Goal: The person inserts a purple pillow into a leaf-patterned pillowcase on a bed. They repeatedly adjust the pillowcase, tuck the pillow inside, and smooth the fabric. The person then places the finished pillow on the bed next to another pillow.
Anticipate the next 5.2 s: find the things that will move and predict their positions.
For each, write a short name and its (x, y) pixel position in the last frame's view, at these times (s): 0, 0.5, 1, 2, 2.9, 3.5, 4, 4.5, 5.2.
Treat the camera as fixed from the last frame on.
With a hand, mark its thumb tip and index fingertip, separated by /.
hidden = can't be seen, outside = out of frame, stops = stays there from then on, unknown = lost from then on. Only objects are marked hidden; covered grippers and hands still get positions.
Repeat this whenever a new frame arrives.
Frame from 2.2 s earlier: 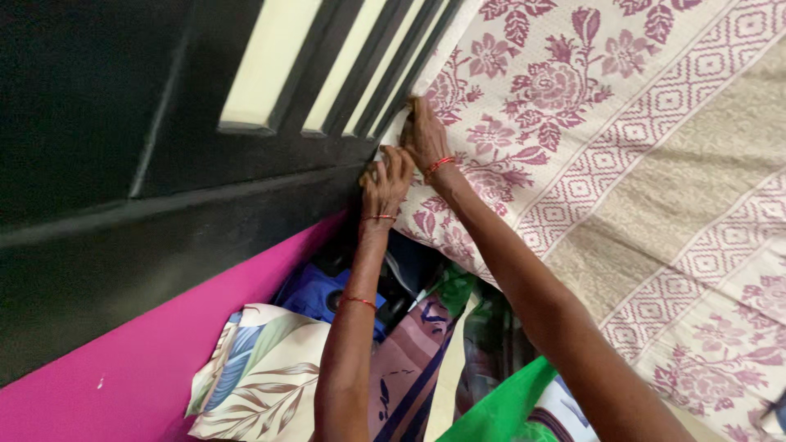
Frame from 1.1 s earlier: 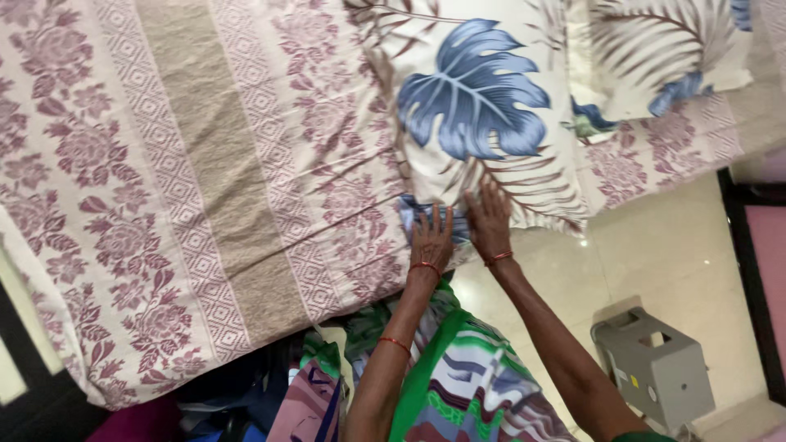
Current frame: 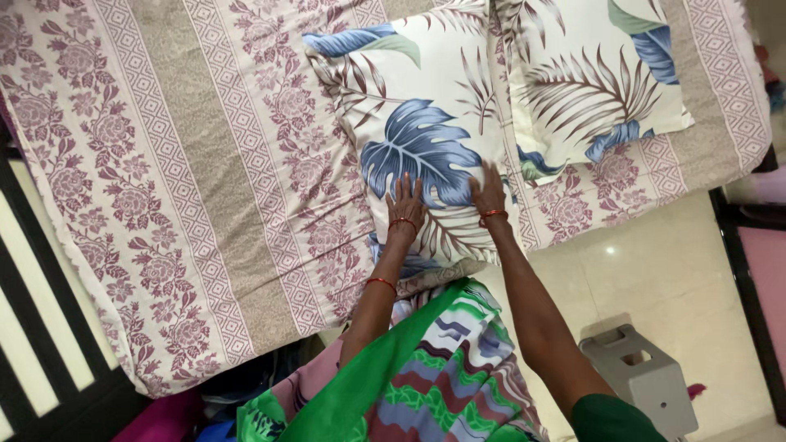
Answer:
leaf-patterned pillow: (418, 138) (411, 149) (391, 161) (91, 293) (112, 299) stops
leaf-patterned pillow with purple insert: (589, 68) (589, 68) (589, 68) (589, 68) (589, 68) (589, 68) (589, 68) (529, 35) (549, 34)
pink floral striped bedsheet: (282, 172) (282, 172) (282, 172) (282, 172) (310, 118) (344, 163) (345, 119) stops
left hand: (424, 206)/(418, 177) (404, 195)/(388, 188) (320, 193)/(320, 201) (20, 361)/(10, 364) (232, 321)/(199, 315) (492, 279)/(480, 270) (491, 217)/(476, 214) (516, 151)/(477, 156) (506, 77)/(482, 112)
right hand: (467, 173)/(484, 155) (449, 163)/(486, 140) (440, 155)/(450, 169) (151, 300)/(161, 289) (327, 296)/(324, 283) (484, 254)/(483, 246) (570, 202)/(570, 195) (588, 175)/(586, 181) (672, 25)/(660, 61)

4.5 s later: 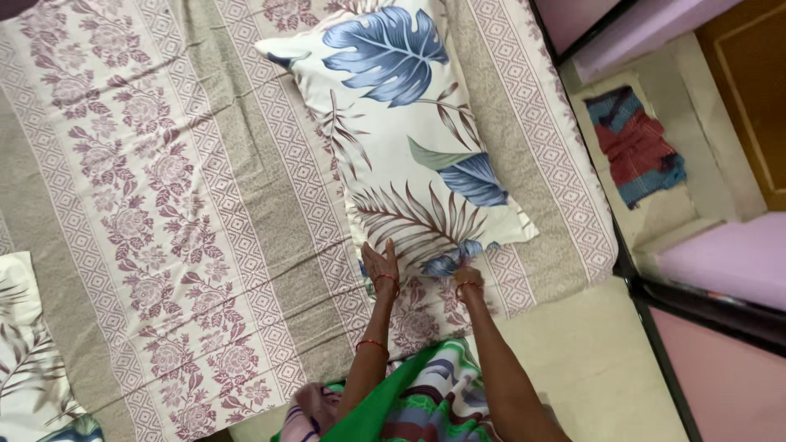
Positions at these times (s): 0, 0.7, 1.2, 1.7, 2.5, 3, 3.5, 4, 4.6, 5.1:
leaf-patterned pillow with purple insert: (399, 141) (410, 149) (293, 264) (217, 328) (215, 323) (211, 307) (194, 307) (201, 323) (212, 311) (224, 287)
left hand: (392, 241)/(365, 242) (364, 188)/(355, 211) (254, 319)/(263, 329) (206, 367)/(192, 373) (246, 387)/(230, 381) (258, 362)/(228, 358) (222, 361)/(230, 367) (194, 366)/(202, 368) (225, 360)/(210, 362) (243, 333)/(235, 336)
right hand: (461, 258)/(462, 261) (491, 148)/(496, 170) (418, 267)/(412, 268) (318, 315)/(335, 313) (308, 311)/(325, 293) (300, 312)/(337, 297) (287, 301)/(302, 297) (312, 283)/(332, 278) (310, 300)/(326, 285) (309, 276)/(338, 272)

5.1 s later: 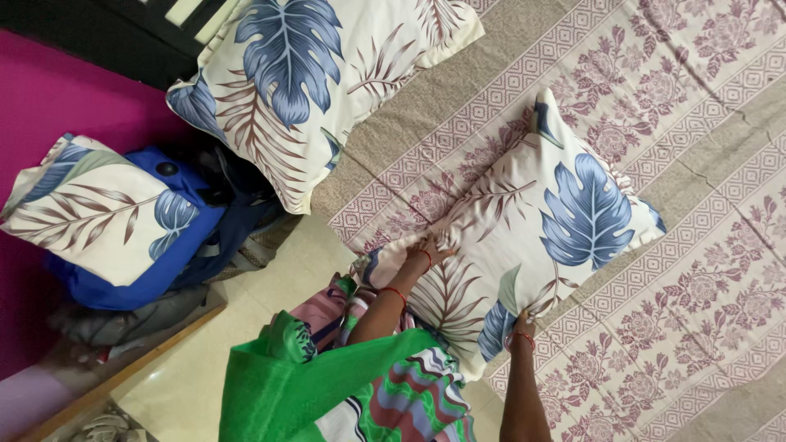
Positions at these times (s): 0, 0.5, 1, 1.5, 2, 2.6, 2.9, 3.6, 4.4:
leaf-patterned pillow with purple insert: (516, 239) (515, 240) (520, 244) (483, 206) (478, 205) (526, 236) (553, 233) (576, 320) (589, 322)
left hand: (456, 253)/(433, 232) (460, 252)/(438, 231) (485, 239)/(467, 224) (375, 288)/(361, 281) (396, 304)/(385, 280) (444, 244)/(422, 200) (444, 199)/(460, 175) (577, 209)/(573, 188) (586, 276)/(601, 266)
right hand: (527, 299)/(525, 314) (547, 306)/(539, 302) (564, 322)/(542, 320) (432, 318)/(449, 309) (441, 295)/(446, 300) (622, 295)/(612, 278) (739, 323)/(725, 302) outside (751, 401)/(733, 379)

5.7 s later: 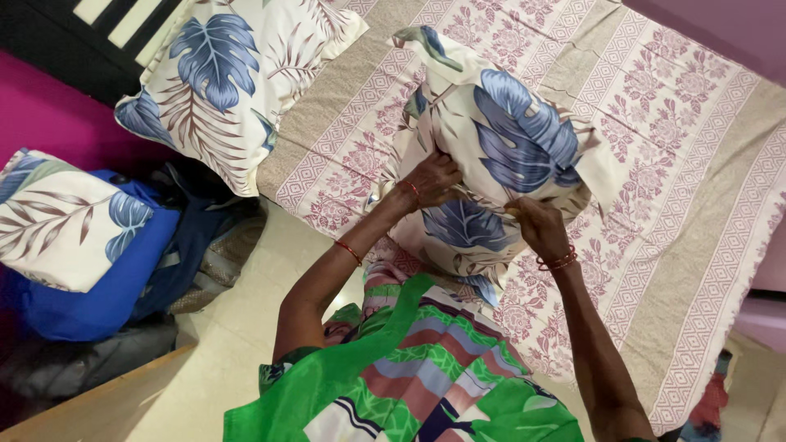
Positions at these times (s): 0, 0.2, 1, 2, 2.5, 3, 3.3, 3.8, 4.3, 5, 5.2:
leaf-patterned pillow with purple insert: (491, 166) (486, 165) (473, 177) (433, 275) (417, 168) (428, 203) (434, 192) (434, 190) (424, 142) outside (333, 23)
left hand: (465, 197)/(456, 181) (447, 157)/(457, 157) (552, 146)/(554, 95) (400, 210)/(383, 195) (361, 197)/(339, 168) (344, 239)/(327, 214) (353, 218)/(330, 197) (381, 156)/(352, 153) (376, 59)/(364, 77) outside (289, 2)/outside
right hand: (515, 209)/(507, 209) (507, 213)/(504, 209) (514, 263)/(511, 253) (534, 231)/(543, 204) (426, 212)/(448, 196) (421, 283)/(434, 281) (439, 275)/(442, 275) (458, 188)/(456, 201) (459, 129)/(453, 141) outside (310, 43)/(333, 25)

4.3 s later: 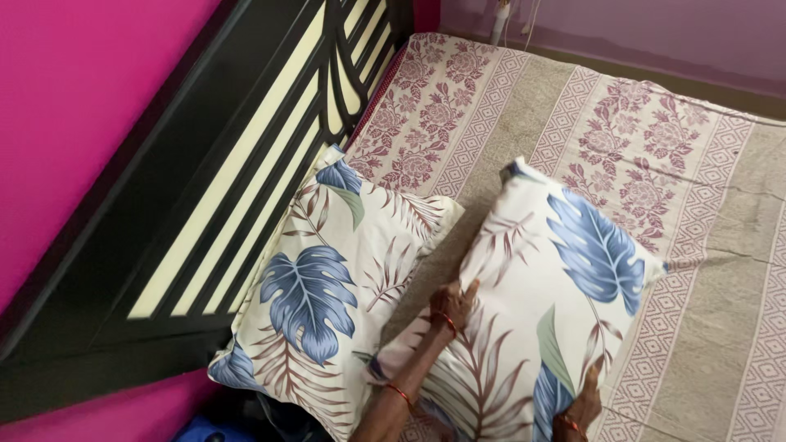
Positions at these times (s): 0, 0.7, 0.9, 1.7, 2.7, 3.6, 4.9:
leaf-patterned pillow: (329, 289) (329, 289) (329, 289) (315, 312) (299, 335) stops
leaf-patterned pillow with purple insert: (534, 313) (419, 136) (415, 193) (415, 193) (415, 193) hidden hidden
pink floral striped bedsheet: (602, 178) (602, 178) (602, 178) (602, 178) (503, 378) (480, 415) outside
left hand: (476, 285)/(463, 297) (388, 186)/(374, 157) (377, 216)/(366, 196) (342, 313)/(328, 290) outside outside/(308, 419) outside
right hand: (597, 360)/(586, 357) (413, 206)/(438, 182) (400, 247)/(419, 222) (341, 367)/(367, 339) outside outside outside

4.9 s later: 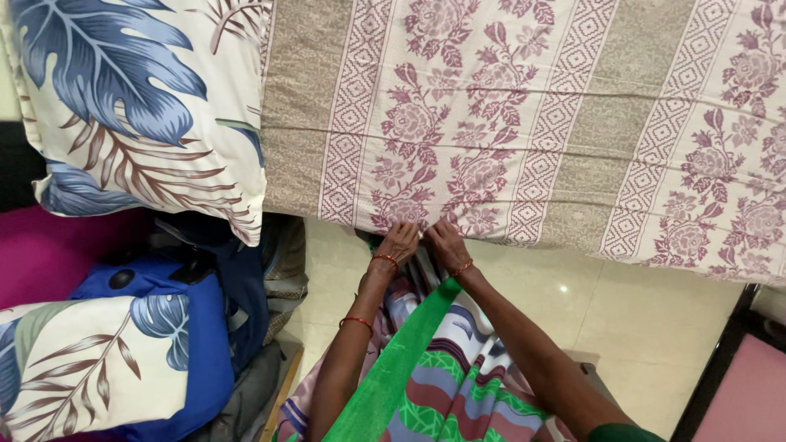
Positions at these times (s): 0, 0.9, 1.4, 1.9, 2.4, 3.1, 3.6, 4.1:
pink floral striped bedsheet: (528, 123) (566, 135) (566, 135) (652, 144) (590, 158) (543, 155) (567, 122) (597, 106)
left hand: (409, 241)/(407, 234) (493, 247)/(503, 220) (620, 273)/(639, 236) (718, 266)/(740, 246) (720, 276)/(728, 266) (668, 250)/(667, 249) (557, 208)/(525, 182) (555, 223)/(553, 217)
right hand: (426, 241)/(429, 236) (506, 222)/(520, 197) (714, 238)/(740, 226) outside outside outside (640, 209)/(650, 188) (590, 215)/(588, 212)

